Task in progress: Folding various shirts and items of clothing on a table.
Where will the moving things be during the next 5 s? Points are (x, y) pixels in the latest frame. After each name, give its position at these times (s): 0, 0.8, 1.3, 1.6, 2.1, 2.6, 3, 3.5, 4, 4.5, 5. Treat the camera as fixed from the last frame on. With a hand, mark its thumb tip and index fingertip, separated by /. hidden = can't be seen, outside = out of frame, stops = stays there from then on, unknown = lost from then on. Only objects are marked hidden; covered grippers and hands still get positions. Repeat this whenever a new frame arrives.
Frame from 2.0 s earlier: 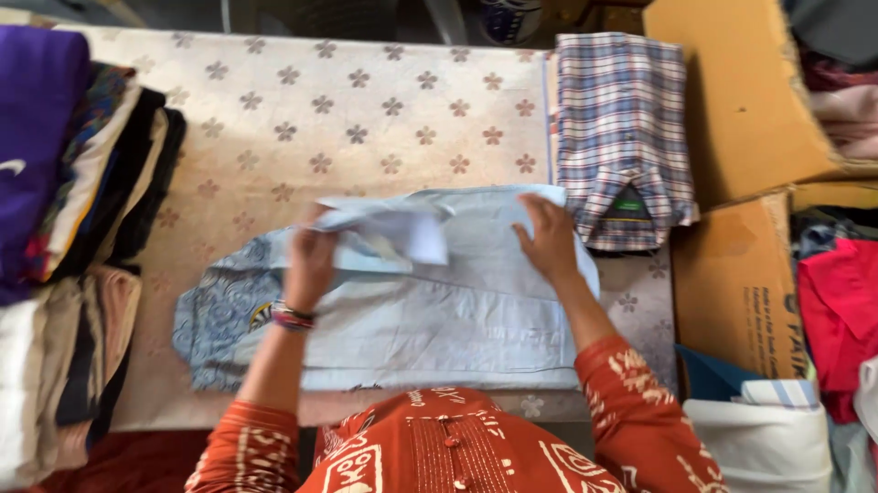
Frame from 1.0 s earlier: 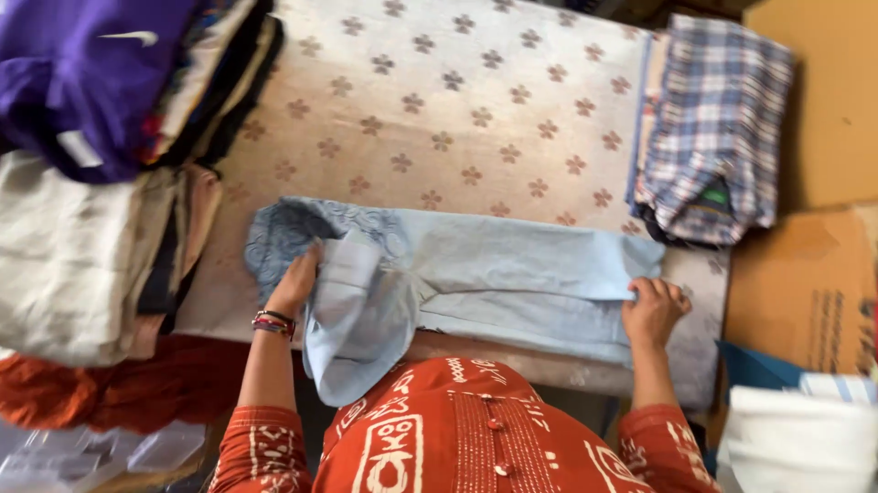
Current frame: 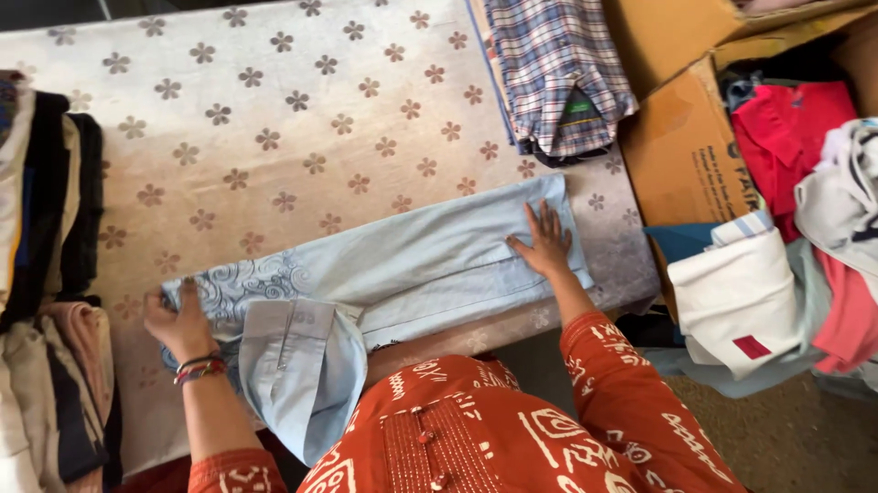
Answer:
light blue shirt with swirl pattern: (377, 281) (377, 293) (356, 289) (360, 300) (385, 284) (370, 285) (388, 289) (305, 306) (301, 307) (397, 276) (363, 239)
left hand: (193, 283)/(184, 303) (247, 330)/(206, 327) (315, 354)/(312, 341) (222, 309)/(230, 298) (229, 300)/(224, 286) (281, 274)/(258, 246) (319, 276)/(282, 248) (260, 314)/(259, 296) (317, 353)/(281, 307) (352, 327)/(365, 296) (322, 278)/(317, 262)
right hand: (505, 240)/(525, 202) (489, 237)/(507, 199) (346, 353)/(321, 305) (470, 321)/(464, 298) (583, 228)/(591, 233) (539, 234)/(567, 225) (528, 235)/(534, 214) (367, 316)/(364, 256) (402, 304)/(401, 300) (436, 207)/(426, 200) (414, 232)/(427, 211)

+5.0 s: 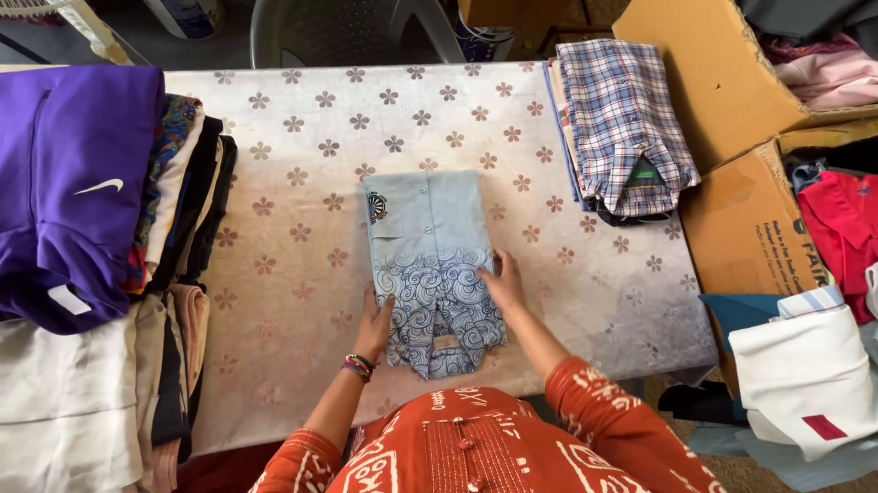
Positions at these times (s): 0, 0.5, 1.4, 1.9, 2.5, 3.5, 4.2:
light blue shirt with swirl pattern: (431, 267) (452, 270) (615, 122) (635, 118) stops
red polo shirt with white lettering: (840, 222) (840, 222) (840, 222) (840, 222) outside (470, 307) (551, 323)
left hand: (390, 296)/(386, 283) (420, 286)/(408, 262) (579, 154)/(562, 124) (574, 211)/(553, 179) (535, 304)/(533, 285) (477, 319)/(465, 283) (548, 305)/(562, 269)
right hand: (477, 267)/(490, 251) (487, 278)/(483, 251) (662, 145)/(685, 120) (817, 118)/(826, 108) (861, 202)/(870, 191) (452, 376)/(466, 322) (554, 309)/(553, 287)

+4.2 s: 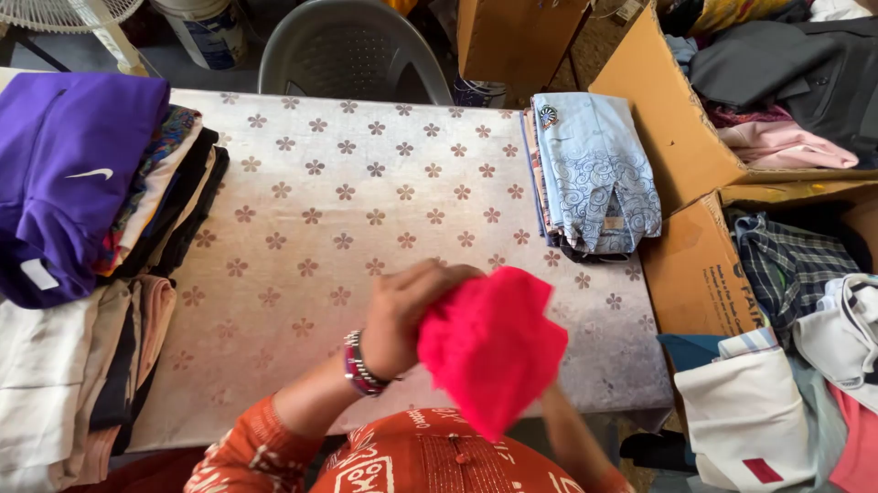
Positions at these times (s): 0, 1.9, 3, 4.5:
red polo shirt with white lettering: (494, 345) (441, 271) (379, 320) (434, 342)
left hand: (467, 311)/(478, 275) outside (108, 287)/(105, 289) (246, 263)/(240, 266)
right hand: (503, 335)/(504, 313) (504, 332)/(502, 321) (680, 247)/(685, 240) (572, 262)/(572, 261)

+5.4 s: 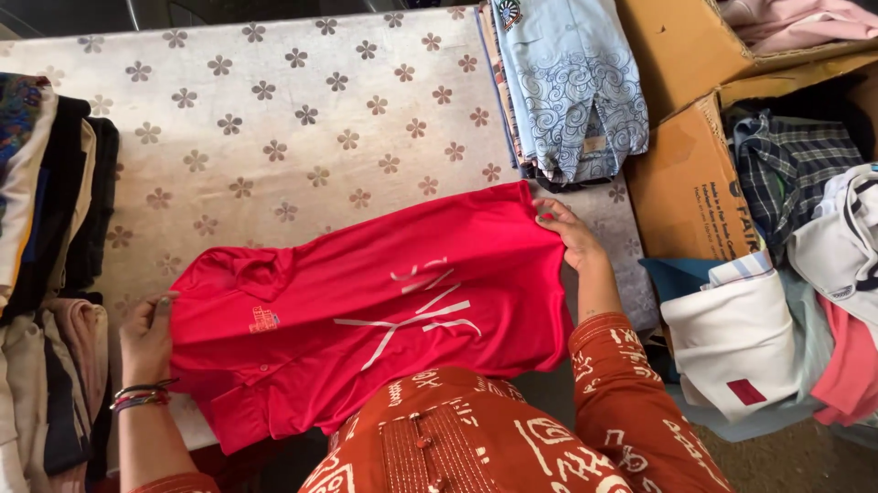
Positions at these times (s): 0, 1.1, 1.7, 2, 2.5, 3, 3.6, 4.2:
red polo shirt with white lettering: (377, 312) (334, 125) (376, 266) (381, 276) (369, 285) (369, 289) (373, 301) (380, 326)
left hand: (167, 298)/(176, 295) outside (194, 400)/(196, 391) (181, 366)/(179, 371) (143, 345)/(130, 342) (180, 239)/(169, 233) (214, 202)/(212, 203) (193, 358)/(196, 342)
right hand: (539, 219)/(539, 205) (586, 43)/(589, 35) (571, 291)/(567, 285) (556, 289)/(560, 276) (536, 255)/(552, 241) (491, 208)/(492, 183) (469, 246)/(459, 222) (555, 241)/(548, 231)

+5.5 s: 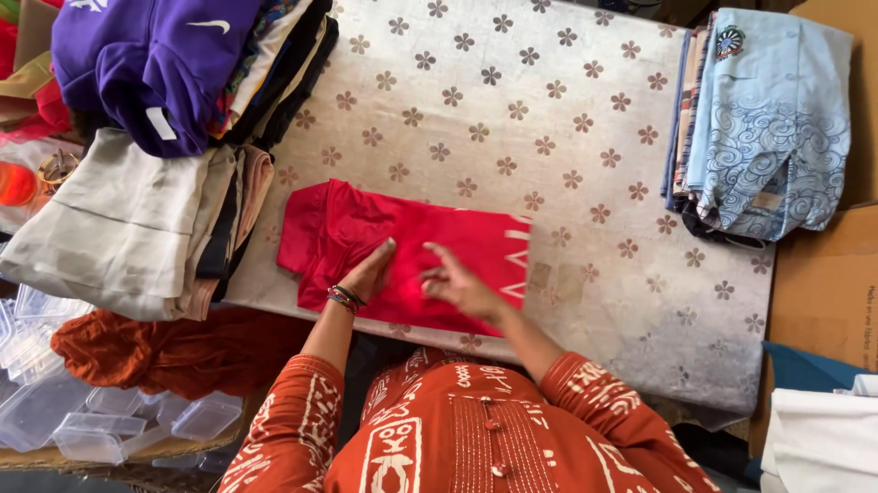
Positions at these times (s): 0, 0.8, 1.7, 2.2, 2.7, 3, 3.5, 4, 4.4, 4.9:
red polo shirt with white lettering: (412, 257) (400, 258) (516, 235) (491, 229) (531, 286) (682, 305) outside (778, 138) (817, 130) (747, 122)
left hand: (389, 241)/(407, 239) (344, 241)/(311, 203) (444, 267)/(451, 270) (436, 261)/(440, 264) (468, 260)/(458, 284) (615, 227)/(617, 244) (864, 6)/(855, 22) (685, 164)/(679, 174) (801, 74)/(816, 47) outside
right hand: (420, 282)/(422, 247) (477, 313)/(480, 315) (544, 136)/(536, 121) (524, 267)/(541, 252) (593, 303)/(587, 271) (792, 274)/(774, 254) outside (824, 175)/(852, 159) (772, 220)/(810, 203) (697, 270)/(717, 249)

